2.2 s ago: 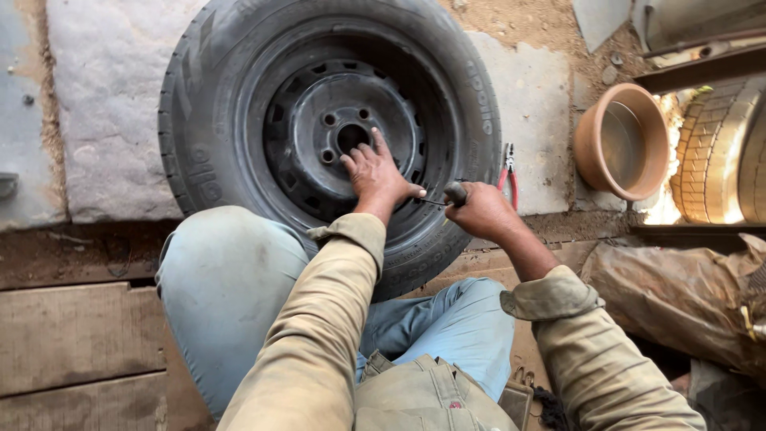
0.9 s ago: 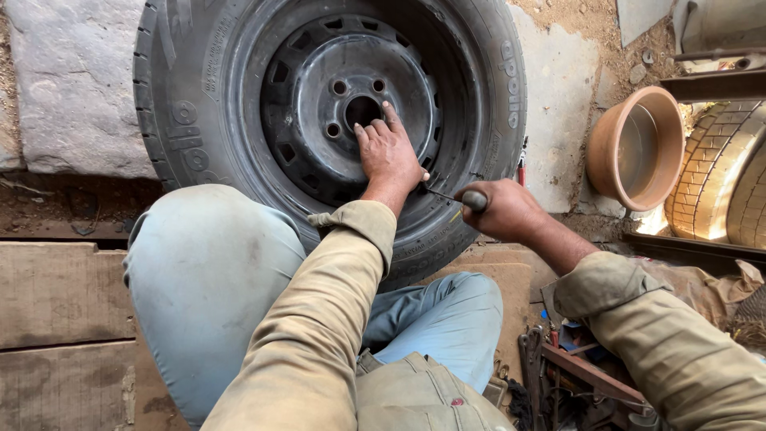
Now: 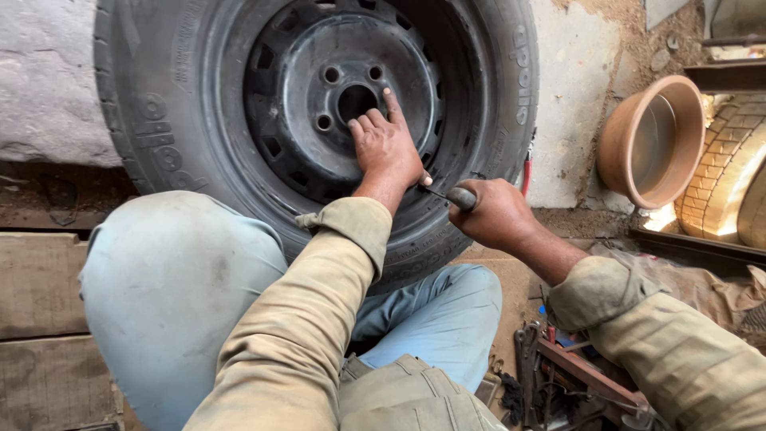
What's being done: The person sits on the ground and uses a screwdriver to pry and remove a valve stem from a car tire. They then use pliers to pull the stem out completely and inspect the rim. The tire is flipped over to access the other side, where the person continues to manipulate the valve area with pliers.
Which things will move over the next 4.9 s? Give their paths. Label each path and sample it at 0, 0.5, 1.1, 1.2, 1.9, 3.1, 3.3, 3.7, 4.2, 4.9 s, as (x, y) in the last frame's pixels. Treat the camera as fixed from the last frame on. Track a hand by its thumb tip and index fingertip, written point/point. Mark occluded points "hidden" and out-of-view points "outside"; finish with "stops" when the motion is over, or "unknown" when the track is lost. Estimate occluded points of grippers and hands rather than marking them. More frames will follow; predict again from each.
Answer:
screwdriver with gray T-handle: (456, 199) (453, 202) (456, 178) (457, 184) (465, 194) (458, 204) (454, 198) (441, 200) (446, 189) (450, 209)
left hand: (428, 181)/(380, 86) (430, 184)/(382, 83) (433, 175)/(383, 83) (432, 170)/(384, 81) (425, 171)/(377, 81) (421, 172)/(375, 84) (419, 173)/(375, 84) (423, 174)/(374, 79) (413, 159)/(376, 76) (403, 131)/(372, 74)
right hand: (455, 203)/(455, 202) (450, 205)/(449, 202) (458, 196)/(465, 193) (459, 199)/(465, 195) (464, 205)/(462, 193) (453, 212)/(451, 197) (450, 206)/(451, 200) (437, 206)/(442, 201) (440, 196)/(446, 193) (439, 214)/(443, 207)

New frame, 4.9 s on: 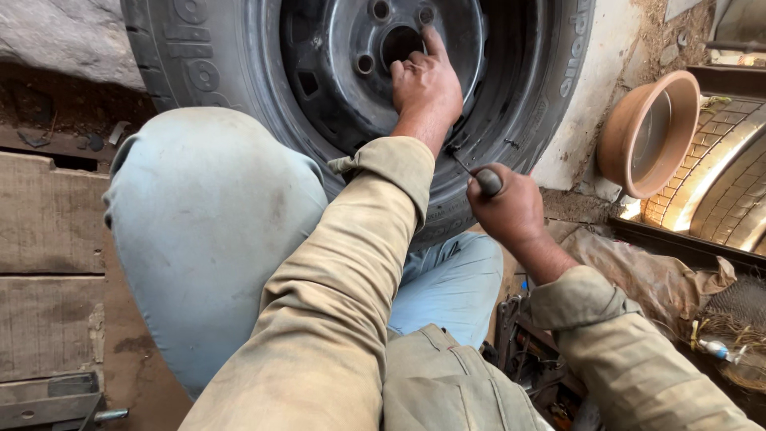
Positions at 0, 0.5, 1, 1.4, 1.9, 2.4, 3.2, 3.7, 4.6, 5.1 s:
car tire on black steel rim: (371, 46) (369, 39) (367, 37) (370, 37) (369, 43) (365, 49) (367, 50) (367, 44) (391, 18) (391, 18)
screwdriver with gray T-handle: (482, 178) (470, 184) (470, 187) (479, 180) (488, 176) (488, 168) (483, 181) (453, 195) (438, 170) (407, 159)
left hand: (440, 92)/(420, 24) (443, 84)/(421, 20) (442, 92)/(423, 24) (460, 112)/(426, 22) (460, 147)/(433, 27) (460, 151)/(433, 39) (449, 127)/(432, 39) (453, 130)/(432, 34) (495, 151)/(409, 108) (438, 158)/(425, 161)
right hand: (471, 182)/(474, 176) (458, 187)/(464, 178) (460, 186)/(466, 177) (469, 181)/(472, 175) (474, 178)/(476, 174) (477, 176)/(482, 175) (472, 186)/(476, 176) (453, 202)/(459, 185) (426, 175)/(432, 174) (386, 180)/(414, 164)

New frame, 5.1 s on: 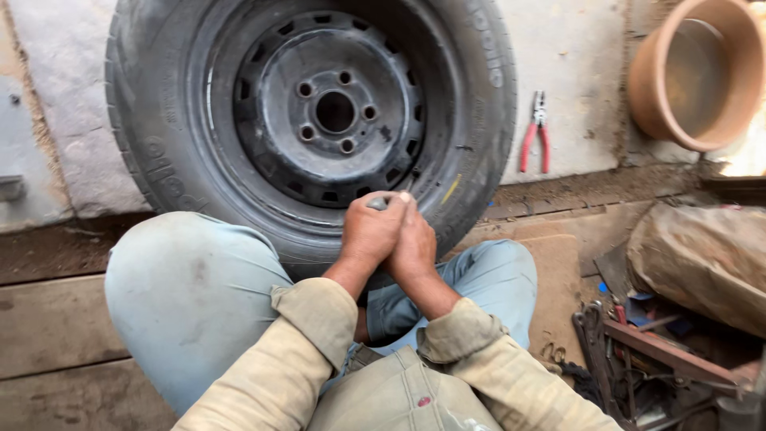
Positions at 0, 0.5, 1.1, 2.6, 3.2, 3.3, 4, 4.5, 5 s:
car tire on black steel rim: (317, 105) (317, 105) (317, 105) (317, 105) (317, 105) (317, 105) (317, 105) (317, 105) (303, 113)
screwdriver with gray T-handle: (385, 202) (386, 206) (386, 205) (406, 221) (414, 218) (414, 216) (408, 213) (409, 216) (409, 221)
left hand: (404, 196)/(401, 199) (399, 198)/(402, 191) (400, 196)/(402, 189) (428, 213)/(405, 206) (445, 209)/(422, 225) (443, 205)/(421, 222) (440, 197)/(419, 222) (422, 249)/(408, 228) (417, 168)/(339, 104)
right hand: (376, 225)/(399, 202) (376, 232)/(401, 193) (376, 226)/(396, 194) (396, 245)/(411, 202) (396, 239)/(416, 201) (397, 234)/(413, 199) stops

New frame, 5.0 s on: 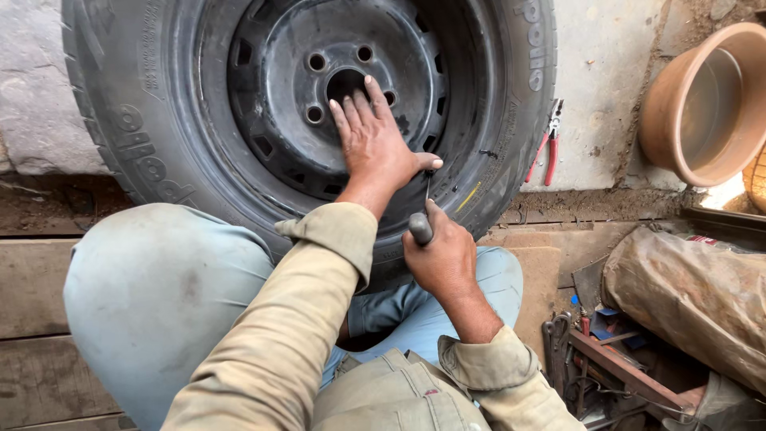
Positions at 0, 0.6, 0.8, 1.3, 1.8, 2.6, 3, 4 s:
car tire on black steel rim: (323, 84) (315, 86) (317, 87) (315, 87) (317, 91) (317, 96) stops
screwdriver with gray T-handle: (421, 221) (488, 208) (509, 179) (492, 154) (491, 139) (467, 138) (471, 122) (472, 106)
left hand: (437, 163)/(361, 75) (435, 169)/(359, 80) (435, 169)/(360, 83) (434, 169)/(358, 84) (431, 167)/(353, 83) (426, 175)/(351, 85) (433, 131)/(382, 60) (509, 100)/(487, 124)
right hand: (407, 232)/(430, 199) (460, 221)/(462, 194) (482, 200)/(479, 181) (475, 179)/(469, 171) (473, 167)/(468, 163) (462, 168)/(456, 158) (465, 157)/(465, 153) (463, 142)/(476, 153)

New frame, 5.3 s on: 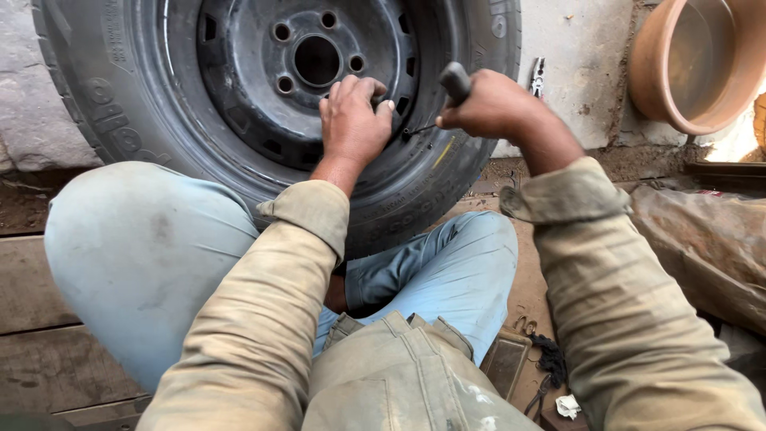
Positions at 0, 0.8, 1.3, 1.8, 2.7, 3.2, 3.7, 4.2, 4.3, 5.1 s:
car tire on black steel rim: (291, 60) (277, 60) (284, 60) (264, 61) outside hidden hidden hidden hidden hidden
screwdriver with gray T-handle: (451, 96) (543, 241) (540, 246) (537, 250) (537, 250) hidden hidden hidden hidden hidden
red-handled pliers: (536, 84) (536, 84) (536, 84) (536, 84) (536, 84) (536, 84) (536, 84) (536, 84) (536, 84) (579, 97)
left hand: (389, 101)/(381, 94) (391, 110)/(365, 79) (359, 72)/(345, 59) (359, 67)/(348, 52) (356, 326)/(32, 237) unknown
right hand: (439, 122)/(452, 117) (531, 244)/(546, 225) (519, 147)/(535, 142) (480, 157)/(471, 157) (519, 144)/(444, 141) outside (374, 245)/(395, 232) (365, 291)/(392, 269) (367, 279)/(391, 257) (571, 104)/(593, 110)

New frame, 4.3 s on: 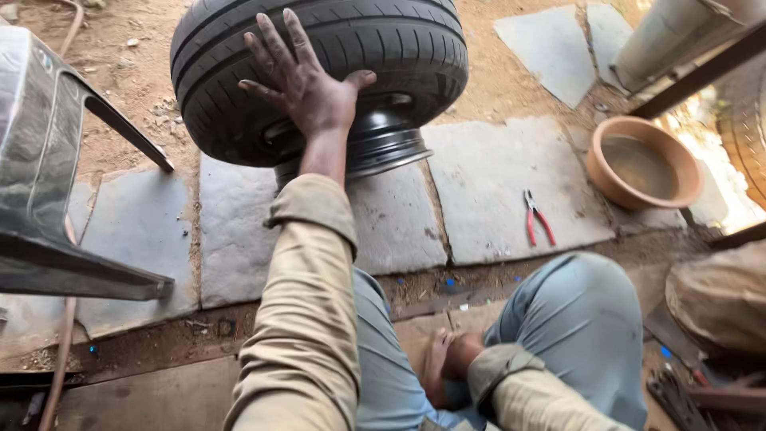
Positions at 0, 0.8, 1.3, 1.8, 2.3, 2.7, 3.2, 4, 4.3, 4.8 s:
car tire on black steel rim: (320, 72) (333, 42) (342, 22) (324, 33) (311, 37) (310, 37) (318, 33) (326, 35) (329, 25) (321, 11)
red-handled pliers: (535, 217) (543, 206) (517, 193) (433, 134) (437, 125) (431, 125) (431, 120) (431, 130) (427, 130) (415, 125)
right hand: (424, 352)/(440, 337) (528, 208)/(548, 208) (507, 198)/(508, 197) (449, 172)/(448, 140) (438, 160)/(440, 133) (422, 140)/(434, 141) (432, 134)/(446, 136) (433, 153)/(435, 142) (432, 155)/(433, 138) (427, 145)/(425, 121)

